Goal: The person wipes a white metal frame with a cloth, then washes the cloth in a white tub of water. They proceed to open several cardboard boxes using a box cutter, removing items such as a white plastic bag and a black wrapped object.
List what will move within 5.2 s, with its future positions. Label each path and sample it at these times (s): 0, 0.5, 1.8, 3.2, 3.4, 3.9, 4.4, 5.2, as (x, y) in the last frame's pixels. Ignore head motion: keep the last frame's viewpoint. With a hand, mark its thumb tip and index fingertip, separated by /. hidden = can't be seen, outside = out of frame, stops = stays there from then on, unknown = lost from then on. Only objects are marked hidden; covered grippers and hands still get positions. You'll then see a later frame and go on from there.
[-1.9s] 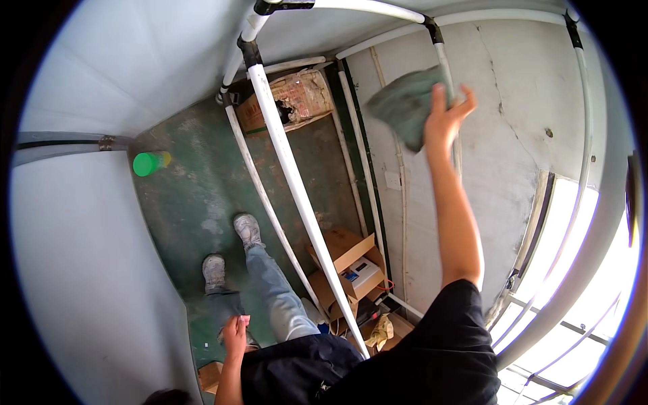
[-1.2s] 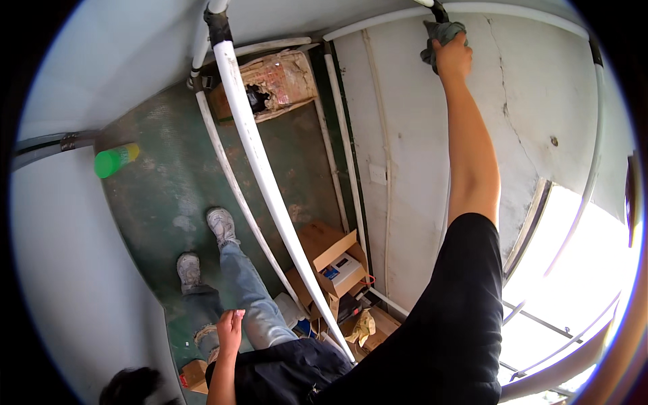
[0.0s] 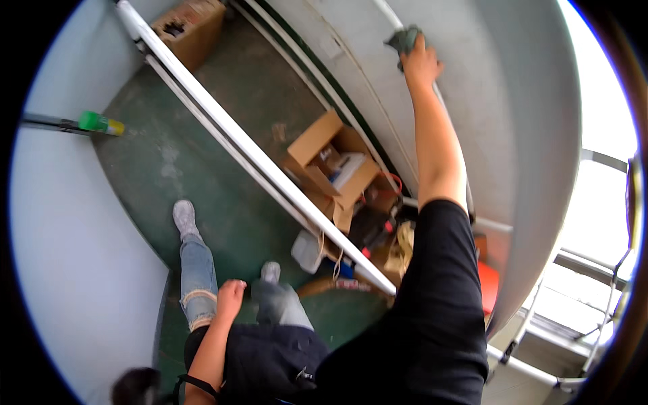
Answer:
gray-green cloth: (404, 43) (442, 150) (465, 232) (370, 331) (365, 335) (330, 276) (383, 381) outside
left hand: (242, 285)/(243, 286) (246, 309)/(247, 309) (242, 314)/(240, 314) (300, 329)/(296, 328) (335, 347)/(329, 345) (300, 351)/(295, 350) (351, 395)/(350, 373) outside
right hand: (400, 73)/(416, 54) (437, 165)/(454, 152) (459, 241)/(470, 238) (370, 333)/(379, 328) (366, 337)/(378, 336) (332, 275)/(338, 266) (431, 357)/(423, 355) (328, 356)/(308, 340)

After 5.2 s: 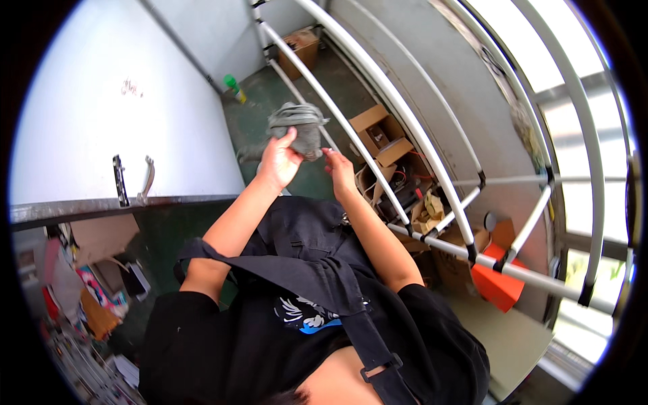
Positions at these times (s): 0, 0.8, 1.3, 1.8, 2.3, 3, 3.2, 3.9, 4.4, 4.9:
gray-green cloth: (298, 128) (289, 119) (307, 110) (268, 58) (280, 77) (350, 172) (353, 174) (357, 202) (329, 180) (441, 162)
left hand: (291, 127)/(298, 119) (276, 121)/(279, 126) (294, 139)/(295, 138) (293, 119)/(294, 119) (299, 133)/(300, 133) (306, 173)/(308, 173) (304, 191)/(307, 192) (303, 200)/(305, 202) (288, 192)/(292, 193) (282, 165)/(286, 165)
right hand: (329, 151)/(323, 149) (298, 106)/(306, 114) (308, 118)/(316, 104) (268, 63)/(280, 51) (285, 87)/(293, 75) (352, 181)/(360, 170) (355, 183)/(361, 174) (369, 208)/(370, 200) (342, 193)/(343, 177) (439, 166)/(449, 170)

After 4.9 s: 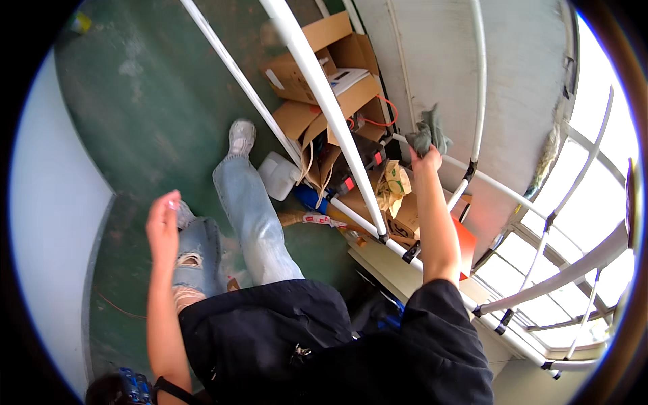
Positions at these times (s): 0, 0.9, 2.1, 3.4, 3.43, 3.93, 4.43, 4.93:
gray-green cloth: (428, 133) (387, 127) (379, 75) outside outside outside hidden hidden
left hand: (170, 202)/(175, 195) (241, 127)/(249, 124) (235, 125)/(242, 120) (223, 43)/(229, 33) (226, 29)/(227, 21) outside outside outside
right hand: (428, 142)/(435, 145) (391, 120)/(390, 116) (373, 82)/(383, 81) outside outside outside unknown

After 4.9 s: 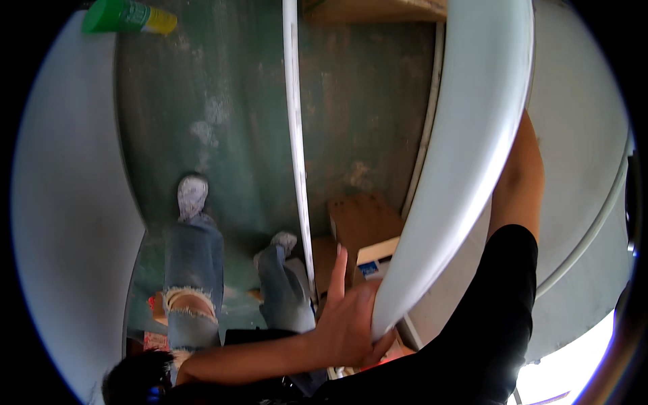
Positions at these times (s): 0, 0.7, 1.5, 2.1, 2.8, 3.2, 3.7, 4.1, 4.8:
gray-green cloth: hidden (422, 173) outside outside outside outside outside outside outside
left hand: (392, 325)/(385, 273) (317, 329)/(296, 278) outside outside outside outside outside outside unknown
right hand: (475, 48)/(482, 28) (412, 176)/(426, 167) outside/(328, 400) outside outside outside outside outside outside

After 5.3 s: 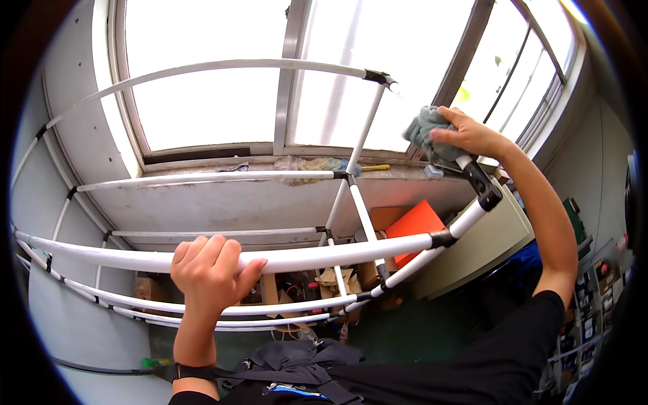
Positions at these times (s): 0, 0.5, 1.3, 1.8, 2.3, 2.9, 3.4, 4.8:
gray-green cloth: (430, 132) (398, 99) (452, 182) (443, 303) (370, 261) (349, 210) (355, 213) outside
left hand: (263, 253)/(233, 259) (263, 249)/(231, 266) (265, 244)/(238, 242) (252, 331)/(254, 317) (305, 311)/(300, 295) (303, 310)/(299, 299) (303, 310)/(299, 301) outside
right hand: (432, 135)/(436, 117) (379, 93)/(383, 75) (491, 148)/(480, 142) (473, 284)/(465, 278) (374, 264)/(370, 253) (347, 199)/(350, 188) (350, 201)/(351, 192) outside

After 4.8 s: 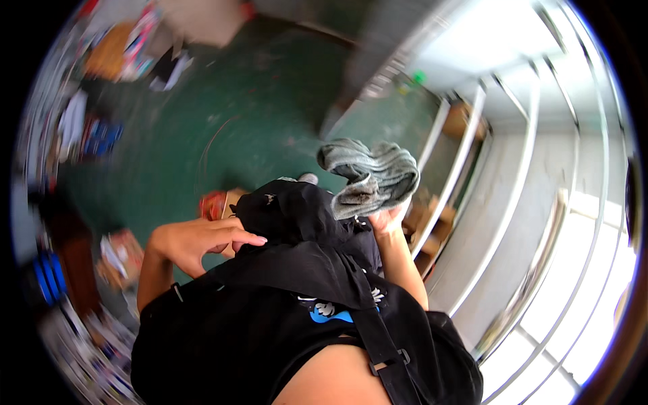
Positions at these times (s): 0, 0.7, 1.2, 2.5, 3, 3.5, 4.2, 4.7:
gray-green cloth: (371, 176) (398, 181) (362, 159) (261, 86) (142, 102) (73, 127) (28, 145) (41, 131)
left hand: (233, 283)/(272, 238) outside (373, 368)/(385, 357) (225, 73)/(225, 58) (110, 118)/(115, 114) (59, 164)/(63, 154) unknown
right hand: (417, 170)/(396, 153) (421, 148)/(382, 162) (386, 148)/(353, 137) (298, 91)/(278, 86) (171, 56)/(172, 62) (71, 85)/(80, 87) (54, 107)/(63, 105) (47, 108)/(52, 120)

